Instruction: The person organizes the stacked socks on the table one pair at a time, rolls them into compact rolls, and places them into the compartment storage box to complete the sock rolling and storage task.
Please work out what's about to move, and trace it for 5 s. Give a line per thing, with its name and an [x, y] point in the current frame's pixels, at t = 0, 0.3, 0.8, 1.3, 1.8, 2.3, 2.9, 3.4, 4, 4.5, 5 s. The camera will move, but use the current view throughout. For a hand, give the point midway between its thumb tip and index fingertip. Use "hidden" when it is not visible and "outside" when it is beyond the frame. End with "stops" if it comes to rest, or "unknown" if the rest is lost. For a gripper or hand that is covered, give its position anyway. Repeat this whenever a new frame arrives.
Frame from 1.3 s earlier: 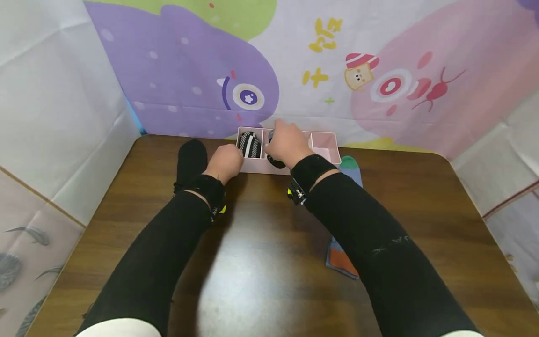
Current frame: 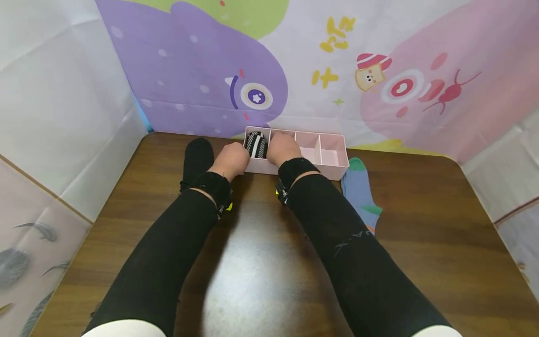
pair of black socks: [197, 164] [197, 164] [197, 164] [202, 172] [206, 172] [209, 175] [218, 189] [225, 196] [235, 210] [256, 220] [276, 226]
left hand: [240, 166] [240, 167] [241, 164] [206, 157] [204, 164] [207, 169] [216, 182] [222, 187] [232, 200] [252, 209] [271, 216]
right hand: [270, 148] [270, 147] [249, 156] [209, 197] [207, 210] [212, 216] [224, 229] [229, 234] [238, 252] [252, 264] [264, 269]

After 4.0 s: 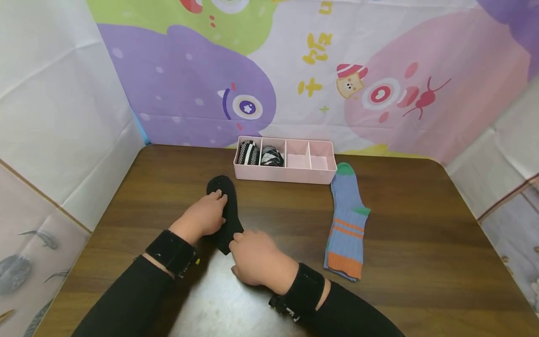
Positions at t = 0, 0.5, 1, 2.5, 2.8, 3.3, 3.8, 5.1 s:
pair of black socks: [229, 213] [249, 222] [268, 227] [264, 226] [265, 229] [266, 228] stops
left hand: [226, 205] [246, 213] [264, 218] [264, 253] [260, 264] [261, 267] [262, 257] [260, 252]
right hand: [232, 254] [245, 265] [257, 269] [264, 273] [267, 275] [267, 273] [270, 262] [265, 255]

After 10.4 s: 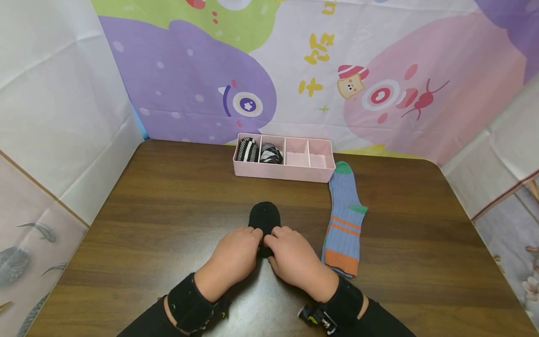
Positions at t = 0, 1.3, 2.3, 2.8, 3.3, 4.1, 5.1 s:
pair of black socks: [264, 225] [263, 227] [263, 231] [262, 232] [262, 232] [263, 234] [264, 237]

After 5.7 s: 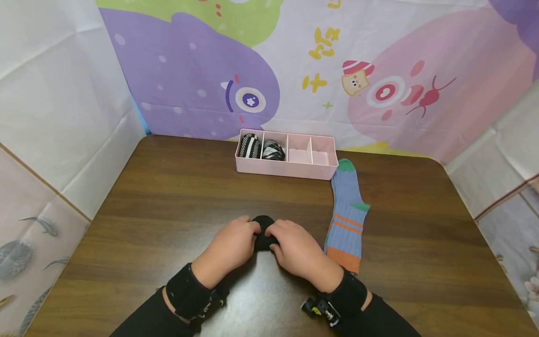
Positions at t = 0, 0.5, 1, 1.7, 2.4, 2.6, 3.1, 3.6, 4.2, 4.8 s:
pair of black socks: [264, 234] [266, 235] [267, 241] [263, 244] [262, 245] [262, 246] [264, 246] [266, 244] [265, 245] [263, 238]

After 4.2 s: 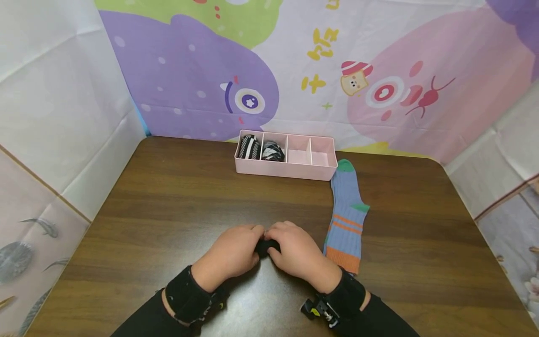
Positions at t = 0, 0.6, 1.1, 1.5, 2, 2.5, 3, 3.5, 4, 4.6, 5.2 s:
pair of black socks: [264, 246] [263, 239] [267, 243] [271, 244] [272, 245] [273, 244] [273, 244] [273, 247] [276, 249] stops
left hand: [258, 243] [260, 239] [270, 244] [275, 252] stops
right hand: [264, 241] [259, 238] [266, 237] [266, 242] [267, 243] [266, 242] [266, 242] [269, 239] [273, 234] [274, 238] [273, 241]

